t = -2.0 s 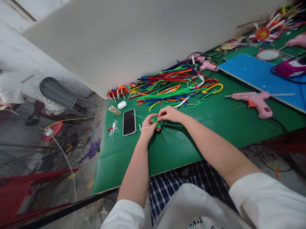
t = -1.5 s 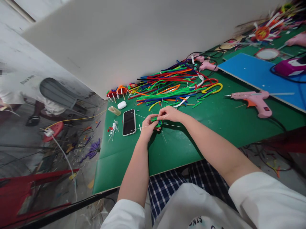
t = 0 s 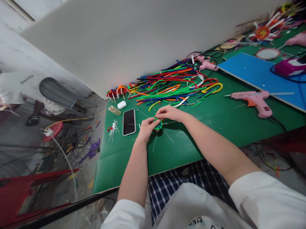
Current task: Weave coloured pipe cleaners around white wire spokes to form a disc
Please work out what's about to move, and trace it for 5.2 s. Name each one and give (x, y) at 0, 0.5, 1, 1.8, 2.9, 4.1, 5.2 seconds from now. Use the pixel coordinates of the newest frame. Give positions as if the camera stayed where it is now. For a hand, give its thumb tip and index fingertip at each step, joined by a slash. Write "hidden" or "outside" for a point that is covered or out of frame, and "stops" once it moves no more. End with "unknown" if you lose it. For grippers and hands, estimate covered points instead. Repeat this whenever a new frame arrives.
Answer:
left hand: (160, 121)/(160, 121) (161, 121)/(160, 121) (162, 123)/(162, 121) (164, 125)/(164, 126) (164, 125)/(164, 125) (163, 124)/(162, 124) (158, 121)/(158, 121)
right hand: (157, 117)/(156, 118) (158, 119)/(159, 119) (158, 121)/(161, 119) (161, 126)/(162, 124) (161, 125)/(162, 124) (162, 120)/(163, 121) (160, 118)/(155, 118)

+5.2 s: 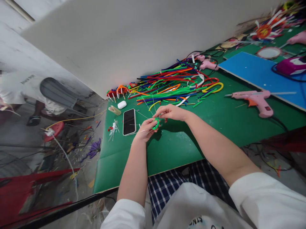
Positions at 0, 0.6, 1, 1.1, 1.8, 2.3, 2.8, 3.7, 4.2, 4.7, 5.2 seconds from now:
green pipe cleaner disc with white wire spokes: (157, 123) (156, 124) (156, 122) (156, 122) (153, 119) (152, 121) (156, 108) (157, 108) (157, 108) (156, 110) (155, 123)
left hand: (158, 121)/(159, 121) (157, 120)/(158, 121) (157, 119)/(156, 119) (156, 118)/(156, 118) (153, 116)/(152, 115) (152, 116)/(153, 115) (130, 123)/(122, 116) (129, 124)/(123, 118) (135, 122)/(129, 118) (142, 113)/(148, 110) (156, 119)/(155, 118)
right hand: (160, 118)/(155, 118) (157, 118)/(156, 119) (159, 116)/(158, 117) (159, 116)/(158, 117) (156, 118)/(154, 115) (152, 116)/(154, 117) (158, 105)/(160, 107) (160, 105)/(161, 107) (160, 105)/(162, 107) (158, 107)/(160, 108) (155, 117)/(156, 119)

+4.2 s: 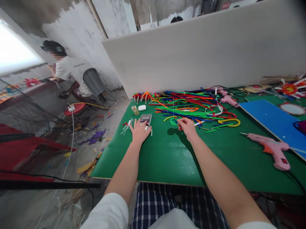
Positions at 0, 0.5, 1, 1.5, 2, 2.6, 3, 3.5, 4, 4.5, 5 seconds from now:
green pipe cleaner disc with white wire spokes: (174, 122) (173, 123) (168, 133) (168, 133) (169, 133) (168, 133) (167, 131) (166, 130) (168, 131) stops
left hand: (150, 127)/(146, 121) (161, 121)/(165, 120) (171, 131)/(169, 129) (170, 129)/(168, 129) (171, 130)/(169, 129) (170, 130)/(168, 128) (170, 129)/(167, 127) (168, 127)/(165, 126) (169, 129)/(168, 126) stops
right hand: (177, 120)/(178, 122) (176, 121)/(176, 123) (170, 129)/(170, 130) (169, 129)/(169, 130) (170, 128)/(170, 130) (170, 129)/(169, 129) (170, 128)/(170, 129) (171, 130)/(168, 128) (171, 129)/(170, 129) stops

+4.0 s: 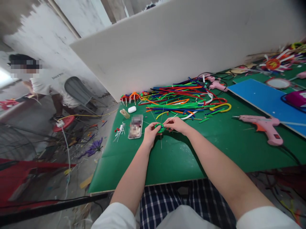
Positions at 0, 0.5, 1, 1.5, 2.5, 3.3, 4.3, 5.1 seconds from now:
right hand: (164, 126)/(163, 126) (164, 127)/(164, 127) (165, 127)/(163, 127) (166, 127)/(166, 128) (162, 127)/(162, 126) (162, 125)/(161, 126) (162, 126)/(164, 128) (164, 129)/(169, 132)

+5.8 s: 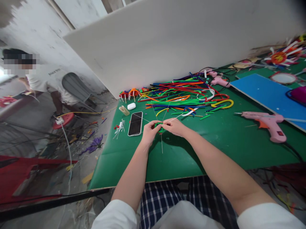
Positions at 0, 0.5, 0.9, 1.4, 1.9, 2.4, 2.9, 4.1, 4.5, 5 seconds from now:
green pipe cleaner disc with white wire spokes: (161, 127) (161, 127) (161, 126) (161, 126) (162, 128) (160, 123) (162, 123) (167, 106) (168, 105) (169, 115)
left hand: (162, 125)/(162, 122) (161, 124)/(162, 122) (160, 123)/(161, 122) (161, 122)/(160, 123) (164, 125)/(164, 125) (160, 123)/(159, 117) (163, 126)/(162, 116) (145, 120)/(145, 116) (137, 120)/(144, 122) (156, 125)/(160, 126)
right hand: (162, 125)/(169, 130) (162, 124)/(168, 130) (163, 123)/(163, 124) (165, 124)/(162, 124) (164, 123)/(163, 124) (164, 122)/(160, 118) (164, 122)/(163, 122) (172, 112)/(172, 112) (174, 111)/(174, 111) (175, 117)/(174, 117)

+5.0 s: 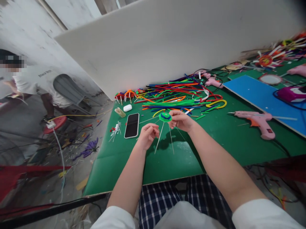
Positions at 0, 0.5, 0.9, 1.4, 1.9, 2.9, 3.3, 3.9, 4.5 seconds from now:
green pipe cleaner disc with white wire spokes: (165, 116) (165, 126) (165, 111) (161, 109) (159, 116) (162, 108) (165, 104) (161, 115) (158, 118)
left hand: (153, 127)/(156, 127) (160, 133)/(162, 135) (158, 127)/(160, 124) (155, 125)/(158, 122) (154, 123)/(154, 120) (154, 124)/(157, 121) (147, 124)/(152, 124) (151, 124)/(152, 121) (154, 126)/(156, 122)
right hand: (171, 118)/(171, 118) (170, 124)/(169, 124) (171, 113)/(171, 114) (168, 115)/(167, 113) (165, 121)/(164, 120) (168, 112)/(166, 113) (171, 109)/(168, 109) (167, 112)/(164, 112) (165, 115)/(161, 114)

